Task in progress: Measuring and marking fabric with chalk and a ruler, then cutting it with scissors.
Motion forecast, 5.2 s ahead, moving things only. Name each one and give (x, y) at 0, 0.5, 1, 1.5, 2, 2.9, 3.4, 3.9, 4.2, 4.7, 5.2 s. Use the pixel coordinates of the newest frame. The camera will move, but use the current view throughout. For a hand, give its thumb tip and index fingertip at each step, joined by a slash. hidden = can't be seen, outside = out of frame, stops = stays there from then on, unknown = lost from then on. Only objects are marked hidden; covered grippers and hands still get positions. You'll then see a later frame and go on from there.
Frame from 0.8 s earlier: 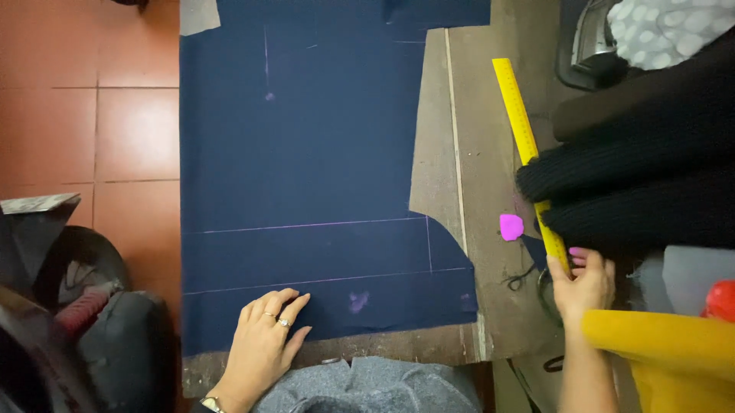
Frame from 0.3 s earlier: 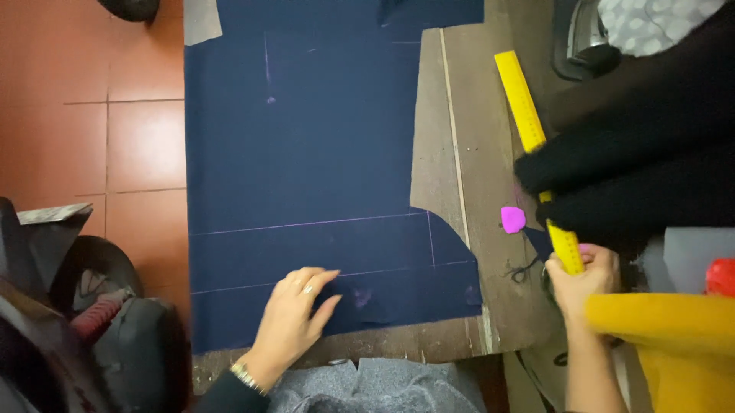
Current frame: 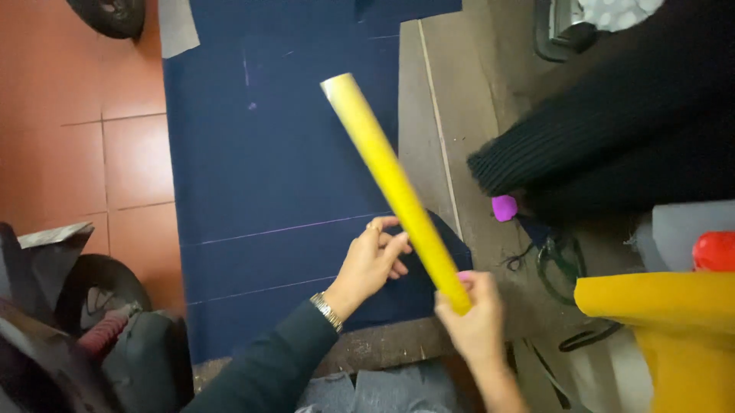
yellow ruler: (423, 234) (421, 257) (419, 259) (436, 227) (495, 250) (406, 281) (420, 280) (421, 280) (420, 279) (433, 272) (424, 283)
pink tailor's chalk: (504, 208) (510, 209) (507, 212) (471, 302) (524, 334) (437, 380) (433, 387) (432, 389) (431, 388) (457, 374) (460, 216)
left hand: (404, 238)/(399, 226) (420, 238)/(415, 240) (417, 243)/(412, 250) (436, 243)/(432, 240) (399, 284)/(409, 270) (407, 257)/(402, 220) (426, 267)/(422, 220) (428, 266)/(424, 220) (427, 266)/(424, 220) (426, 267)/(423, 221) (421, 272)/(419, 226)
right hand: (442, 297)/(461, 279) (502, 218)/(526, 212) (497, 214)/(522, 209) (464, 306)/(465, 301) (517, 336)/(524, 339) (433, 374)/(438, 375) (427, 381)/(434, 384) (425, 387)/(428, 386) (424, 388)/(432, 388) (452, 366)/(459, 368) (463, 216)/(466, 218)

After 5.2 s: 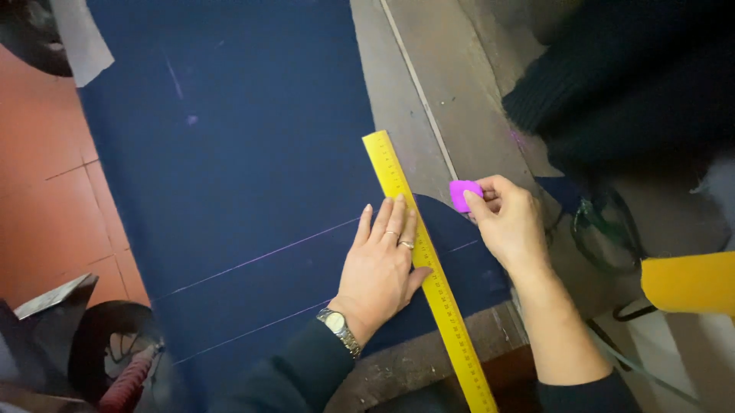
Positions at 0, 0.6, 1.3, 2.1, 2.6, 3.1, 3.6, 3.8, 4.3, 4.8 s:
yellow ruler: (435, 287) (436, 283) (435, 282) (445, 306) (445, 316) (538, 178) (572, 141) stops
pink tailor's chalk: (465, 195) (464, 198) (432, 192) (479, 275) (478, 412) (582, 232) (497, 137) (494, 127) (482, 135) (482, 135)
navy fabric with chalk lines: (247, 172) (247, 172) (247, 172) (247, 172) (247, 172) (247, 172) (286, 156) (287, 162) (279, 157) (263, 134)
left hand: (431, 271)/(418, 216) (433, 270)/(419, 213) (433, 268)/(421, 213) (427, 265)/(419, 212) (495, 269)/(426, 261) (321, 347)/(312, 308) (255, 397)/(244, 375) (246, 388)/(244, 378) (239, 379)/(239, 380) (234, 361)/(242, 362)
right hand: (469, 195)/(472, 196) (467, 198)/(469, 201) (435, 189)/(438, 189) (479, 271)/(470, 269) (476, 392)/(475, 394) (587, 238)/(586, 234) (501, 137)/(510, 152) (495, 124)/(509, 148) (408, 197)/(408, 191) (289, 309)/(284, 305)

